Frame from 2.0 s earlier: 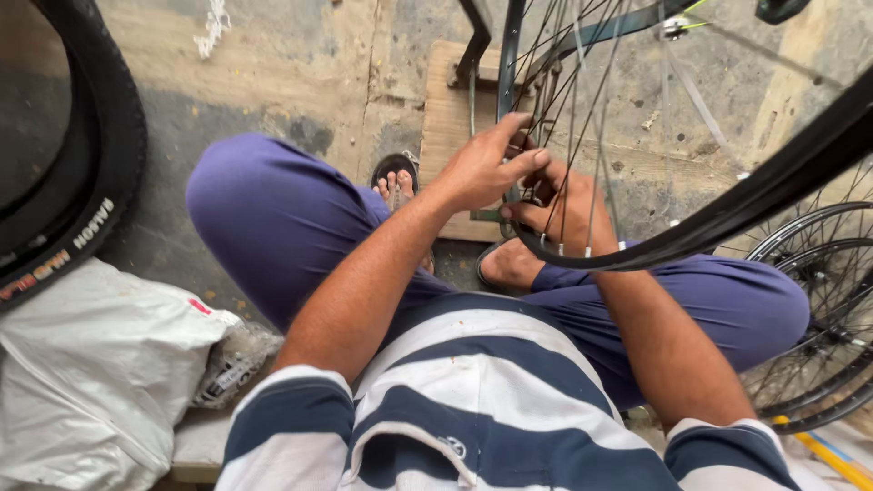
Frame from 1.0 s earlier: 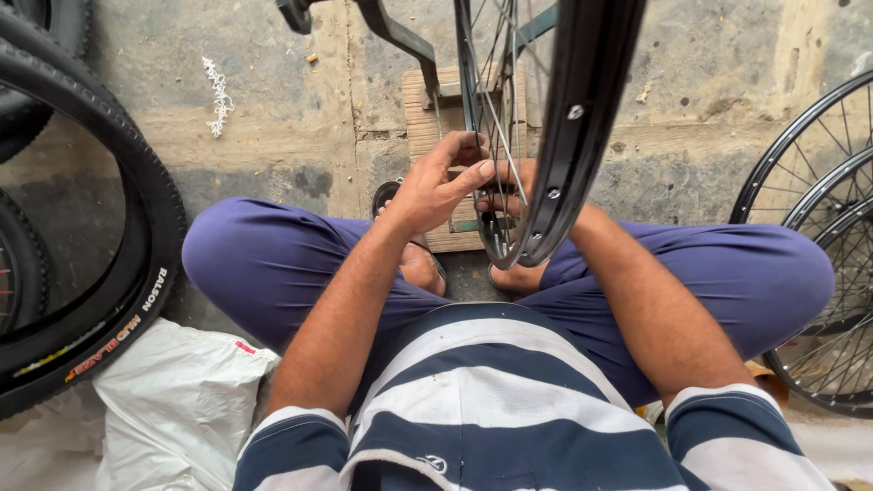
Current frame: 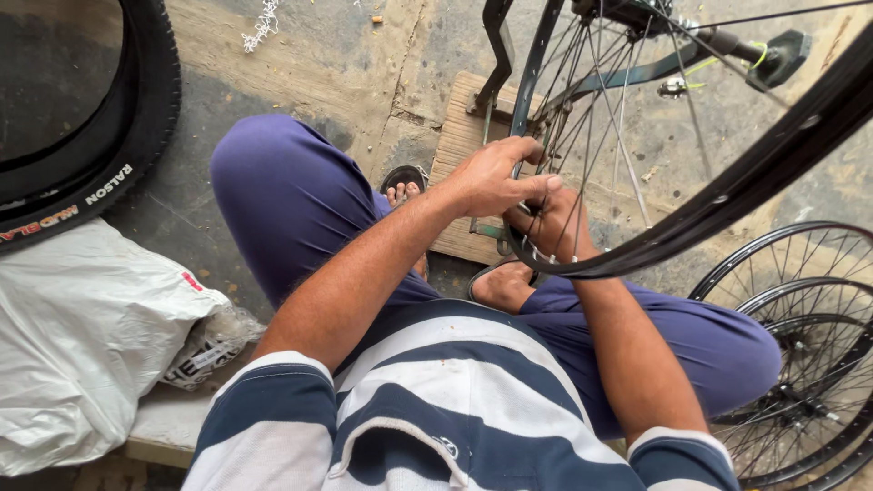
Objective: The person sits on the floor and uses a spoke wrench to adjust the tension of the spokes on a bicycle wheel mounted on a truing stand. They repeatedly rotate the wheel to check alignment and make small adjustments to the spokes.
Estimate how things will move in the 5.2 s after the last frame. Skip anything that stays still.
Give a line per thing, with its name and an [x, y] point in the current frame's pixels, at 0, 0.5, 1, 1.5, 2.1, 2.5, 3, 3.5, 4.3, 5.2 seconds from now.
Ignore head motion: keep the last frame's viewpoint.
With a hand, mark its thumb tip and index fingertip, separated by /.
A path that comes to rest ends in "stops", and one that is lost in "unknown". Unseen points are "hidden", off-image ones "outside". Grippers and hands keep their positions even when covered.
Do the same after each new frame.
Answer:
black spoked bicycle wheel: [655, 95] [665, 97] [665, 104] [671, 97] [669, 91] [644, 121] [643, 133] [637, 140] [647, 144] [645, 154]
round metal spoke wrench: [529, 207] [548, 244] [570, 251] [539, 208] [560, 243] [522, 205] [544, 240] [525, 209] hidden [555, 223]
left hand: [556, 184]/[540, 157] [599, 175]/[559, 177] [624, 171]/[576, 180] [565, 192]/[541, 170] [609, 165]/[568, 172] [551, 184]/[536, 158] [580, 187]/[547, 175] [554, 188]/[535, 160] [531, 264]/[528, 255] [524, 268]/[518, 253]
right hand: [505, 207]/[515, 203] [561, 245]/[539, 215] [592, 254]/[572, 230] [516, 215]/[530, 210] [574, 244]/[548, 226] [507, 210]/[524, 197] [557, 251]/[534, 210] [520, 223]/[513, 205] [600, 208]/[618, 195] [553, 224]/[552, 220]

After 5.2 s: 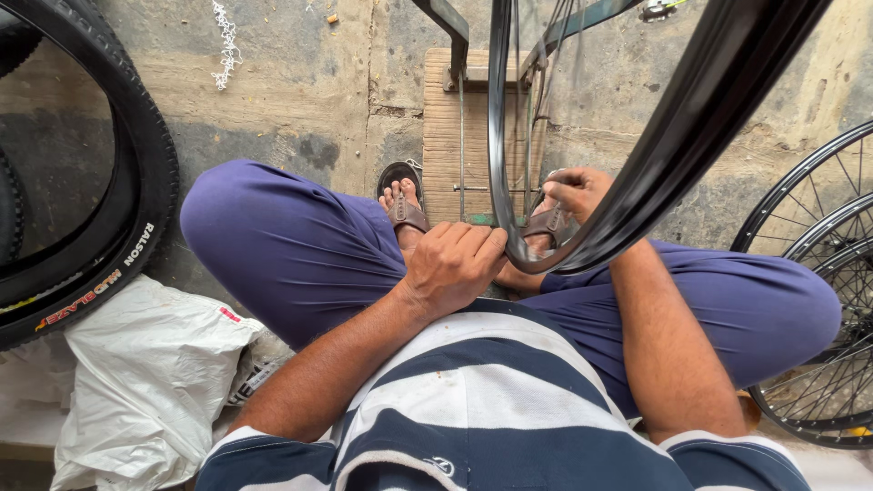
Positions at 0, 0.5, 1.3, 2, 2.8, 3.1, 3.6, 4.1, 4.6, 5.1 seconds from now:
black spoked bicycle wheel: [614, 102] [612, 106] [619, 93] [645, 58] [656, 33] [641, 47] [639, 66] [643, 65] [622, 75] [631, 70]
round metal spoke wrench: [552, 187] [544, 193] [555, 167] [525, 182] [534, 188] [539, 205] [536, 204] [533, 193] [550, 225] [537, 218]
left hand: [508, 252]/[496, 239] [505, 252]/[497, 236] [510, 263]/[504, 222] [520, 160]/[522, 149] [530, 187]/[515, 157] [545, 156]/[527, 120] [545, 158]/[534, 136] [542, 153]/[530, 124] [549, 156]/[547, 148] [520, 126]/[514, 94]
right hand: [550, 189]/[550, 184] [544, 179]/[540, 202] [551, 171]/[544, 168] [526, 188]/[525, 173] [543, 191]/[535, 178] [533, 174]/[533, 166] [537, 202]/[537, 188] [514, 195]/[533, 193] [573, 220]/[547, 190] [540, 216]/[530, 200]

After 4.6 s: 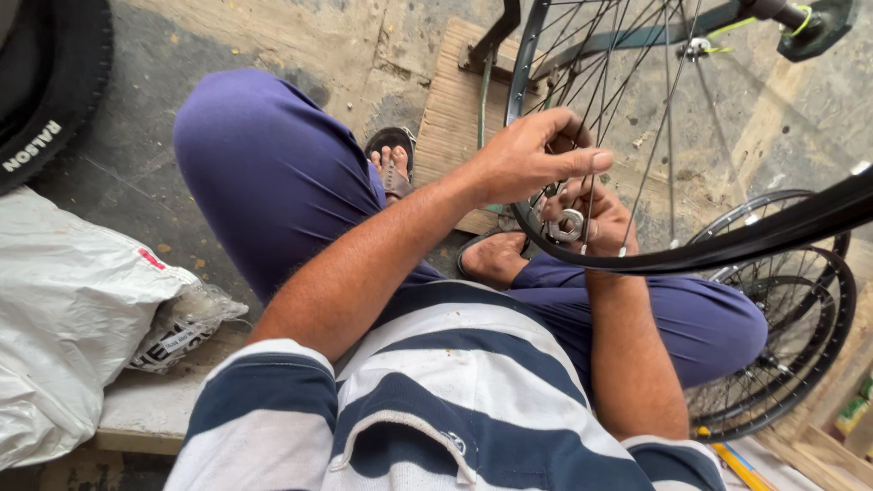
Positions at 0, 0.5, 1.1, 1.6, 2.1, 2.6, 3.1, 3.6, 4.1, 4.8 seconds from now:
black spoked bicycle wheel: [682, 102] [679, 100] [679, 104] [681, 103] [678, 112] [679, 110] [680, 108] [673, 106] [735, 115] [646, 129]
round metal spoke wrench: [567, 225] [551, 215] [538, 189] [535, 188] [552, 218] [547, 176] [536, 195] [531, 176] [551, 137] [563, 154]
left hand: [600, 159]/[580, 152] [569, 124]/[553, 91] [573, 153]/[544, 101] [578, 152]/[548, 99] [597, 165]/[560, 108] [548, 148]/[549, 137] [547, 173]/[551, 164] [538, 187]/[521, 158] [647, 281]/[625, 222] [511, 245]/[520, 223]
right hand: [592, 224]/[571, 191] [555, 214]/[548, 197] [539, 196]/[542, 179] [521, 181]/[536, 180] [549, 226]/[550, 206] [554, 176]/[552, 159] [539, 191]/[540, 180] [541, 177]/[530, 170] [547, 146]/[547, 132] [571, 151]/[577, 134]

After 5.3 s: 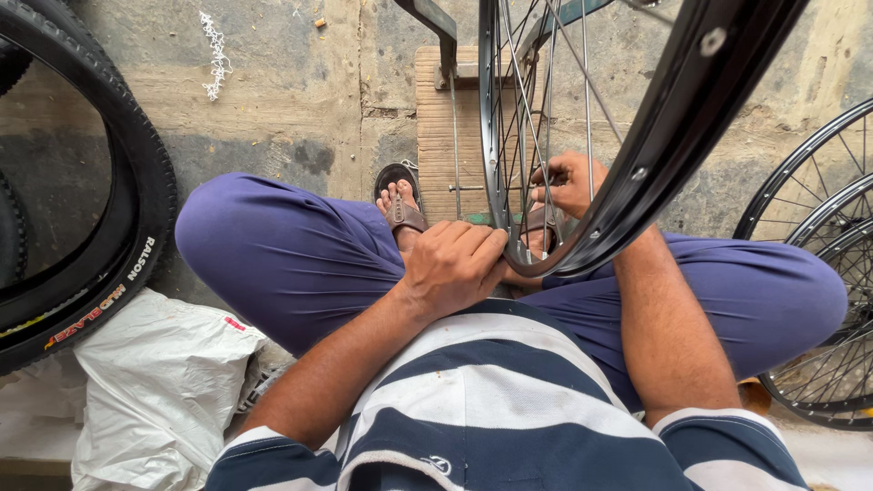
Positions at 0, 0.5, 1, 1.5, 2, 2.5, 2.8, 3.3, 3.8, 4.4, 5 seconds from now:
black spoked bicycle wheel: [600, 102] [604, 101] [607, 100] [616, 97] [637, 54] [636, 57] [636, 52] [646, 58] [641, 55] [653, 52] [641, 61]
round metal spoke wrench: [537, 177] [539, 177] [536, 178] [539, 176] [526, 182] [528, 191] [523, 181] [533, 192] [542, 186] [543, 175] [531, 195]
left hand: [513, 257]/[505, 233] [497, 241]/[493, 237] [505, 257]/[503, 237] [513, 272]/[508, 242] [531, 146]/[508, 105] [530, 150]/[512, 112] [528, 148]/[511, 110] [518, 160]/[525, 141] [544, 205]/[522, 176] [542, 157]/[510, 98] [541, 164]/[516, 110]
right hand: [533, 192]/[536, 183] [535, 190]/[538, 182] [534, 189]/[535, 181] [541, 191]/[544, 180] [528, 187]/[523, 169] [529, 197]/[518, 178] [508, 191]/[517, 169] [534, 188]/[528, 167] [557, 179]/[554, 171] [548, 163]/[545, 157] [538, 183]/[532, 173]

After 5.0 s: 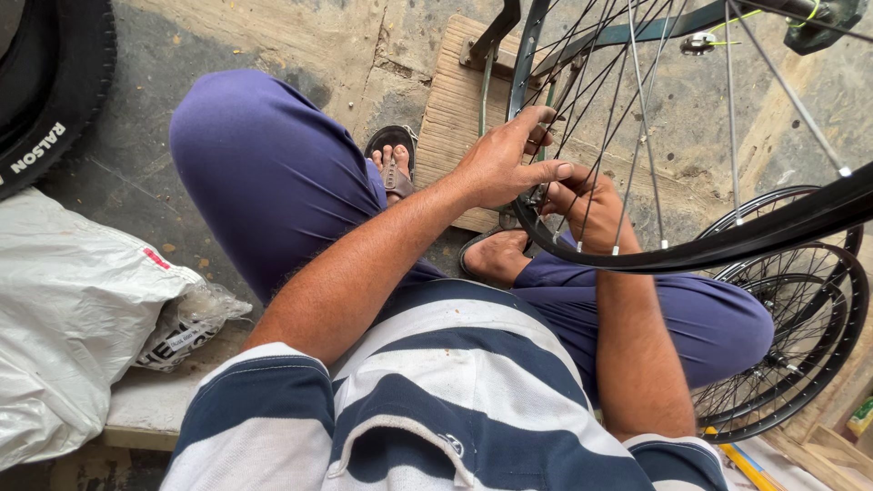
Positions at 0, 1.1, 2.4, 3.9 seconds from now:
black spoked bicycle wheel: [682, 102] [682, 110] outside [653, 127]
round metal spoke wrench: [540, 195] [548, 185] [509, 164] [569, 152]
left hand: [567, 168]/[549, 111] [556, 153]/[563, 140] [529, 155]/[527, 126] [511, 237]/[519, 220]
right hand: [551, 185]/[546, 174] [556, 190]/[551, 173] [517, 158]/[507, 152] [582, 148]/[582, 139]

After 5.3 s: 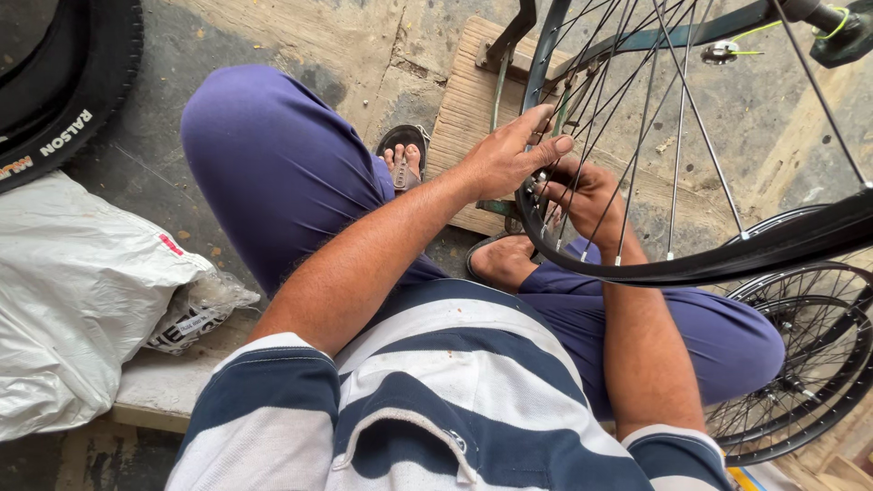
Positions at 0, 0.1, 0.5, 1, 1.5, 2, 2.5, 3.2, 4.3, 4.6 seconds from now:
black spoked bicycle wheel: [696, 109] [698, 108] [696, 103] [699, 108] [702, 110] [698, 105] [702, 103] [699, 76] outside outside
round metal spoke wrench: [542, 181] [540, 178] [568, 229] [548, 199] [591, 241] [555, 201] [543, 187] [559, 201] [543, 175] [525, 172]
left hand: [564, 143]/[546, 105] [564, 144]/[548, 107] [620, 167]/[573, 113] [593, 164]/[561, 107] [634, 165]/[592, 157] [560, 150]/[568, 140] [556, 159]/[563, 153] [552, 193]/[538, 163] [529, 187]/[522, 161] [536, 133]/[526, 97]
right hand: [538, 187]/[534, 170] [535, 183]/[537, 167] [599, 236]/[576, 192] [527, 202]/[549, 181] [611, 239]/[584, 213] [565, 215]/[553, 183] [539, 198]/[549, 176] [552, 227]/[564, 205] [559, 183]/[560, 161] [518, 181]/[514, 151]

